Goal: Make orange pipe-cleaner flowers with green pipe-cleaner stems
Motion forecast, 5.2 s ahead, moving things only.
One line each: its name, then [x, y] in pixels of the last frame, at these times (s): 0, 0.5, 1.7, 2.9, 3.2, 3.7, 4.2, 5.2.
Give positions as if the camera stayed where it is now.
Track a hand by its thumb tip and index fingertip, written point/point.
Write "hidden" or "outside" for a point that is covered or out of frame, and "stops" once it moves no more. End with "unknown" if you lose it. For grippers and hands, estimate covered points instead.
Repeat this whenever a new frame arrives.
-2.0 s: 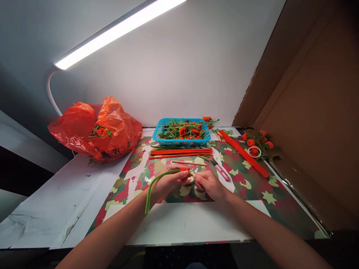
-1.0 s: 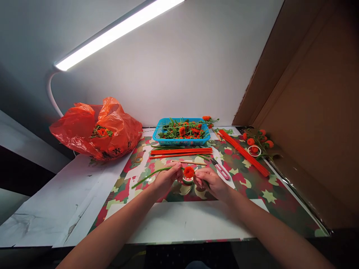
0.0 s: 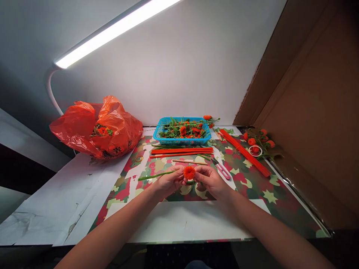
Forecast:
orange pipe-cleaner flower with green stem: [189, 173] [189, 181] [191, 173] [186, 174] [190, 175] stops
left hand: [186, 170]/[186, 174] [188, 175]/[185, 182] [193, 176]/[199, 179] [188, 167]/[184, 176] [188, 168]/[187, 177] [192, 174]/[198, 167] [192, 171]/[197, 174] [194, 176]/[197, 170]
right hand: [194, 174]/[191, 176] [193, 181]/[193, 184] [194, 175]/[193, 172] [189, 181]/[186, 176] [191, 175]/[190, 177] [195, 175]/[195, 179] [195, 179]/[197, 186] [197, 174]/[198, 180]

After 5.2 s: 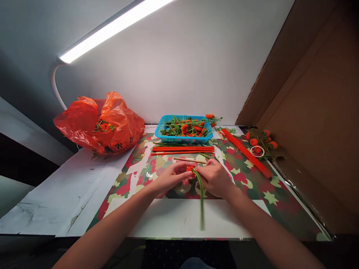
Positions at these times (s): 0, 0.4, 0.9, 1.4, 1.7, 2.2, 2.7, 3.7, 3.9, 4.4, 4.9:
orange pipe-cleaner flower with green stem: [192, 172] [192, 177] [197, 182] [198, 179] [195, 175] [196, 172] [193, 177] [192, 174] [193, 177] [194, 174] [193, 170]
left hand: [194, 174]/[197, 169] [193, 174]/[192, 182] [195, 179]/[194, 187] [195, 180]/[201, 176] [193, 179]/[202, 167] [192, 169]/[193, 169] [195, 174]/[191, 180] [193, 169]/[195, 176] [193, 173]/[197, 174] [193, 180]/[196, 173] [195, 174]/[193, 173]
right hand: [198, 173]/[198, 178] [200, 178]/[196, 180] [197, 182]/[199, 189] [197, 179]/[201, 186] [198, 177]/[203, 187] [198, 174]/[205, 183] [194, 178]/[200, 184] [193, 177]/[198, 184] [194, 178]/[198, 186] [194, 175]/[199, 186] [195, 175]/[201, 183]

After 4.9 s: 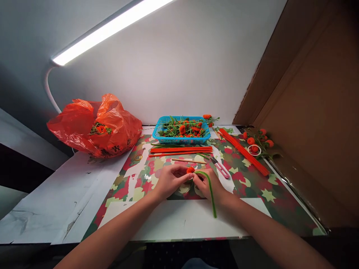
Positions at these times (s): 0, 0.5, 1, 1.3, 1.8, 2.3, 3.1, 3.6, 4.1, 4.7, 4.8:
left hand: [194, 174]/[192, 174] [193, 175]/[194, 171] [194, 173]/[193, 174] [193, 173]/[193, 176] [192, 173]/[194, 168] [193, 173]/[193, 171] [191, 171]/[191, 174] [194, 174]/[193, 178] [193, 176]/[196, 177] [190, 168]/[192, 167] [190, 168]/[191, 165]
right hand: [193, 175]/[200, 184] [193, 175]/[199, 184] [193, 173]/[198, 184] [192, 173]/[196, 183] [192, 172]/[197, 182] [193, 169]/[194, 166] [191, 173]/[190, 174] [189, 179]/[190, 180] [192, 177]/[190, 180] [196, 173]/[195, 174] [196, 172]/[196, 171]

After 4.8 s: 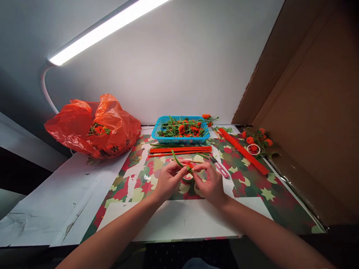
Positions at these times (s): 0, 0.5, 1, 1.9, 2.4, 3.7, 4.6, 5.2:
right hand: [196, 172]/[195, 171] [195, 171]/[196, 171] [193, 169]/[198, 170] [191, 169]/[196, 168] [189, 170]/[190, 171] [190, 171]/[192, 169] [193, 169]/[192, 175] [190, 166]/[193, 172]

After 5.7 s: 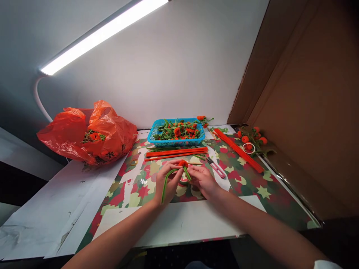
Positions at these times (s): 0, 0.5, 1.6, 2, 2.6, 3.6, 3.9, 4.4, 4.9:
orange pipe-cleaner flower with green stem: [183, 164] [185, 167] [185, 167] [189, 176] [190, 172] [186, 177] [186, 179] [186, 174] [186, 170]
left hand: [184, 169]/[184, 170] [185, 173]/[186, 174] [185, 168]/[184, 167] [189, 172]/[184, 174] [190, 177]/[188, 170] [188, 178]/[190, 180] [189, 179]/[191, 181] [186, 175]/[188, 178] [184, 170]/[186, 172]
right hand: [187, 168]/[186, 173] [186, 170]/[190, 179] [188, 170]/[189, 173] [188, 167]/[186, 165] [192, 164]/[193, 167] [186, 183]/[192, 188] [189, 184]/[192, 189] [186, 179]/[191, 183] [187, 176]/[187, 177]

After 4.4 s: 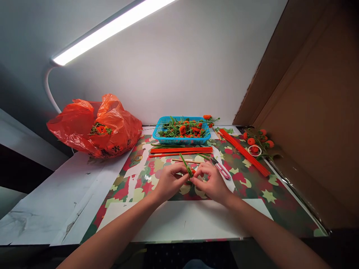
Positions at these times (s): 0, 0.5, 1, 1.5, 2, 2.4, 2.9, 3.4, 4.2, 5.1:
orange pipe-cleaner flower with green stem: [191, 173] [191, 169] [192, 167] [191, 166] [191, 167] [193, 167] [194, 162] [189, 166] [188, 164] [186, 168]
left hand: [192, 173]/[193, 177] [190, 168]/[191, 170] [192, 171]/[191, 172] [189, 169]/[190, 169] [189, 168]/[190, 168] [189, 169]/[192, 170] [186, 163]/[186, 167] [189, 169]/[185, 180] [188, 165]/[189, 175] [188, 167]/[187, 177]
right hand: [191, 177]/[196, 182] [192, 174]/[192, 176] [193, 172]/[192, 174] [192, 170]/[194, 171] [193, 170]/[191, 172] [193, 168]/[193, 172] [200, 164]/[198, 168] [195, 169]/[193, 172] [196, 165]/[195, 165] [194, 168]/[191, 171]

